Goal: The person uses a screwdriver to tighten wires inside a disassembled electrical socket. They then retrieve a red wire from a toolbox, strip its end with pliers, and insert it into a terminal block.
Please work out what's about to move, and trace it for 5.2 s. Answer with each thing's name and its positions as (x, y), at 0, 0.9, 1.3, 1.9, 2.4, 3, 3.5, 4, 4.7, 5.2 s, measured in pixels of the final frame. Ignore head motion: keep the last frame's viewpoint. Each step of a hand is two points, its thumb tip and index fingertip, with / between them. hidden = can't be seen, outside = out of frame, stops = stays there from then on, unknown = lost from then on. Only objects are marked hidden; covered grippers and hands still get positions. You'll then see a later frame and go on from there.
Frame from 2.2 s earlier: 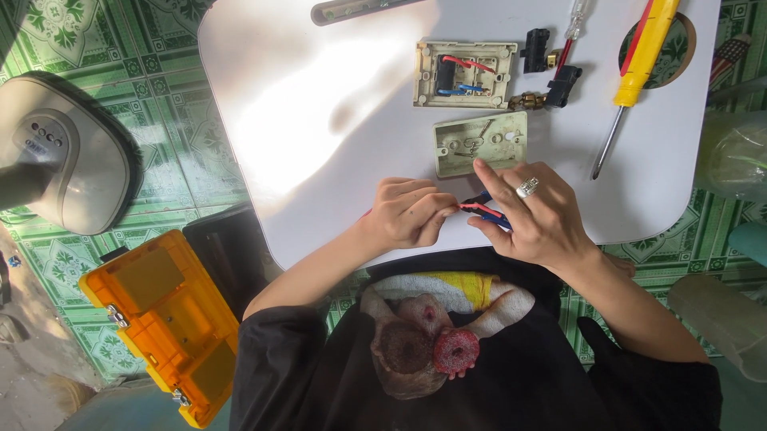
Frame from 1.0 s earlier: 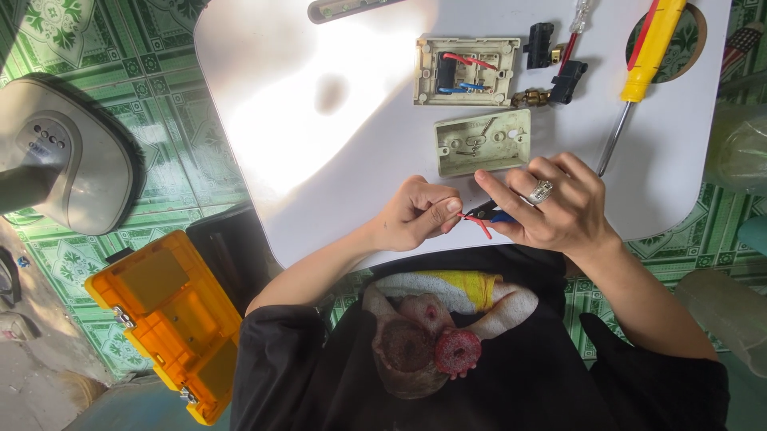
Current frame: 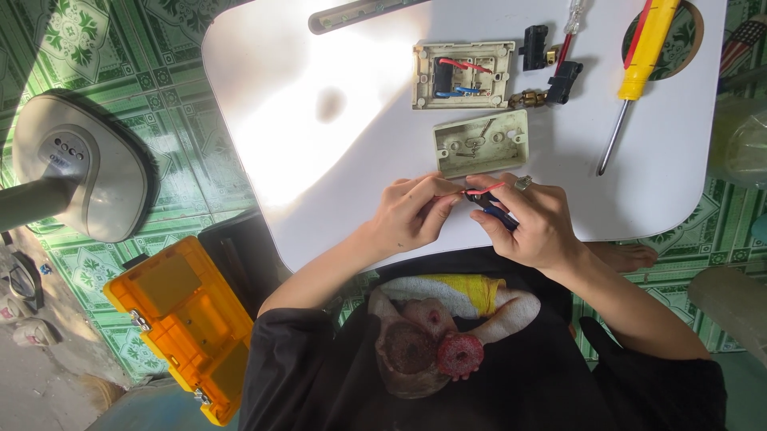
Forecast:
long red wire: (427, 198) (414, 192) (382, 205) (384, 224) (392, 230) (388, 226) (375, 222) stops
left hand: (457, 193)/(462, 194) (454, 174)/(456, 188) (455, 172)/(458, 167) (457, 196)/(468, 194) (461, 197)/(471, 212) (464, 197)/(470, 199) (451, 189)/(451, 206) (450, 183)/(452, 196) (455, 186)/(461, 187) (453, 191)/(460, 190)
right hand: (470, 213)/(468, 178) (473, 208)/(473, 194) (475, 201)/(473, 185) (469, 216)/(468, 181) (473, 220)/(471, 175) (475, 218)/(475, 187) (475, 219)/(473, 207) (473, 214)/(468, 207) (469, 216)/(466, 186) (468, 214)/(469, 182)

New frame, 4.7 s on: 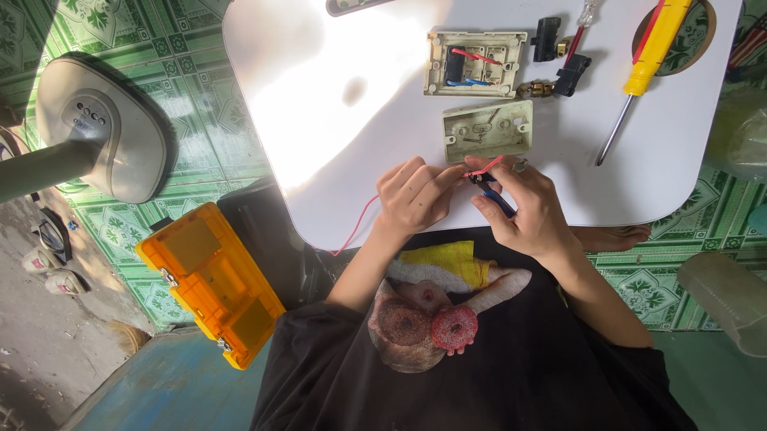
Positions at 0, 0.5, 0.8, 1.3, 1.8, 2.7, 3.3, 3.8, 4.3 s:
blue-handled cutting pliers: (493, 193) (492, 193) (491, 195) (492, 193) (492, 193) (494, 193) (493, 199) (483, 192) (477, 187)
long red wire: (376, 196) (378, 198) (378, 197) (376, 196) (376, 198) (376, 197) (384, 199) (384, 205) (385, 210)
left hand: (456, 166)/(462, 167) (454, 171)/(461, 170) (452, 177)/(459, 174) (452, 169)/(459, 169) (451, 169)/(453, 186) (455, 169)/(456, 175) (458, 181)/(464, 177) (470, 179)/(433, 201) (467, 173)/(419, 201)
right hand: (469, 196)/(467, 166) (468, 194)/(471, 162) (470, 199)/(467, 165) (471, 194)/(472, 166) (475, 196)/(470, 186) (477, 199)/(476, 177) (469, 202)/(469, 164) (471, 196)/(460, 195) (474, 192)/(455, 188)

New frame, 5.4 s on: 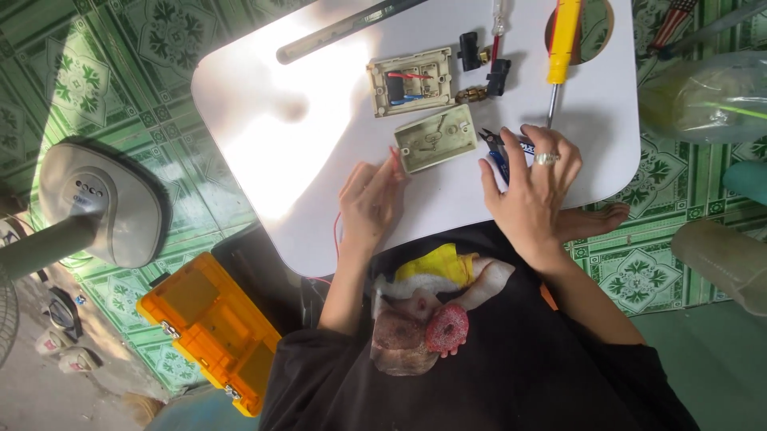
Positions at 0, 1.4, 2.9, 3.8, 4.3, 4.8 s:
blue-handled cutting pliers: (503, 151) (497, 172) stops
long red wire: (339, 218) (336, 225) (410, 188) (418, 197) (419, 205) (355, 247)
short red wire piece: hidden hidden hidden hidden (437, 200) (520, 147)
left hand: (399, 168)/(400, 150) (410, 188)/(414, 193) (408, 183)/(410, 183) (409, 186)/(407, 195) (409, 191)/(401, 207) (408, 176)/(407, 184)
right hand: (479, 154)/(497, 130) (430, 195)/(457, 223) (422, 183)/(440, 173) (427, 192)/(455, 184) (435, 192)/(467, 216) (526, 145)/(531, 172)

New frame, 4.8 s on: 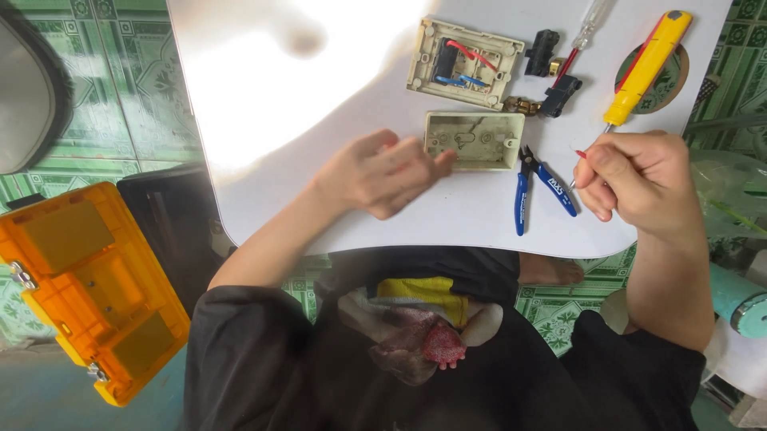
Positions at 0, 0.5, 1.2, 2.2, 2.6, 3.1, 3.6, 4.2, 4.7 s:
long red wire: (368, 214) (271, 244) (254, 299) hidden hidden hidden (264, 257) stops
short red wire piece: (581, 154) (561, 149) (521, 133) (497, 41) (490, 44) (474, 81) (504, 109) (553, 103) (491, 117)
left hand: (447, 148)/(441, 159) (260, 166)/(262, 149) (182, 229)/(155, 221) (481, 44)/(481, 38) (483, 45)/(479, 46) (468, 77)/(460, 85) (406, 102)/(412, 105) (396, 99)/(398, 100) (475, 129)/(474, 123)
right hand: (589, 154)/(583, 186) (573, 160)/(559, 154) (530, 144)/(520, 127) (508, 38)/(502, 42) (505, 36)/(500, 39) (491, 69)/(486, 77) (516, 99)/(510, 106) (552, 109)/(560, 98) (501, 119)/(498, 111)

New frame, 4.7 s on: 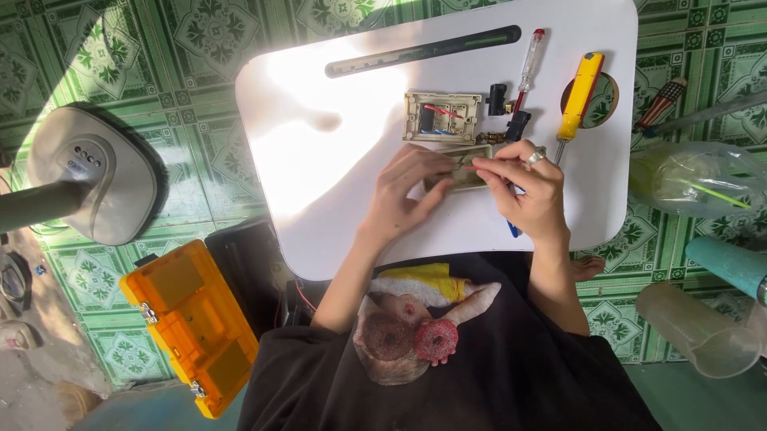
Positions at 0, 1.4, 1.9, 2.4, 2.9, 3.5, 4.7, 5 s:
short red wire piece: (470, 165) (455, 173) (470, 164) (471, 166) (457, 179) (460, 173) (471, 175) (468, 177)
left hand: (456, 178)/(455, 173) (444, 169)/(456, 173) (406, 162)/(419, 155) (437, 171)/(439, 164) (451, 180)/(450, 181) (409, 174)/(414, 174) (465, 176)/(464, 175) (462, 177)/(461, 176)
right hand: (478, 166)/(475, 161) (465, 171)/(458, 171) (477, 164)/(472, 161) (480, 162)/(475, 160) (467, 171)/(459, 170) (473, 165)/(464, 165) (481, 166)/(477, 165) (478, 169)/(472, 169)

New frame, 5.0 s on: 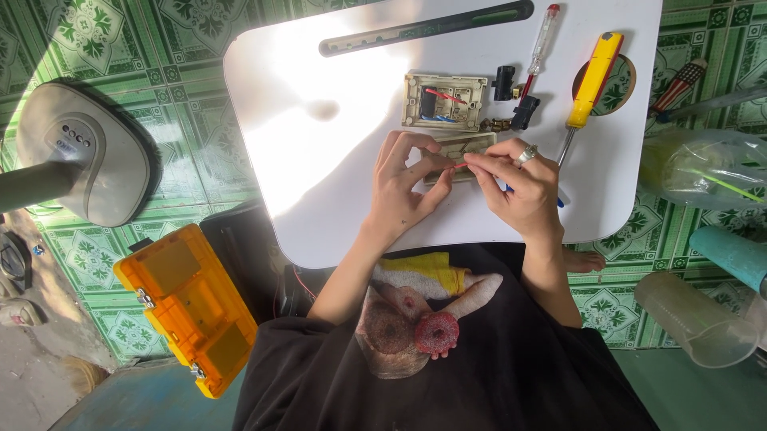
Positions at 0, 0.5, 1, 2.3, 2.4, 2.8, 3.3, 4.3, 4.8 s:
short red wire piece: (460, 166) (457, 172) (473, 176) (447, 166) (447, 165) (440, 164) (439, 164) (448, 163) (446, 165)
left hand: (454, 167)/(453, 165) (446, 166)/(443, 177) (419, 164)/(415, 171) (439, 168)/(439, 165) (437, 166)/(436, 162) (434, 164)/(432, 162) stops
right hand: (471, 158)/(464, 158) (471, 163)/(463, 166) (485, 173)/(478, 175) (459, 159)/(456, 159) (459, 158)/(457, 162) (451, 154)/(450, 159) (450, 157)/(449, 160) (459, 155)/(461, 158) (458, 160)/(458, 159)

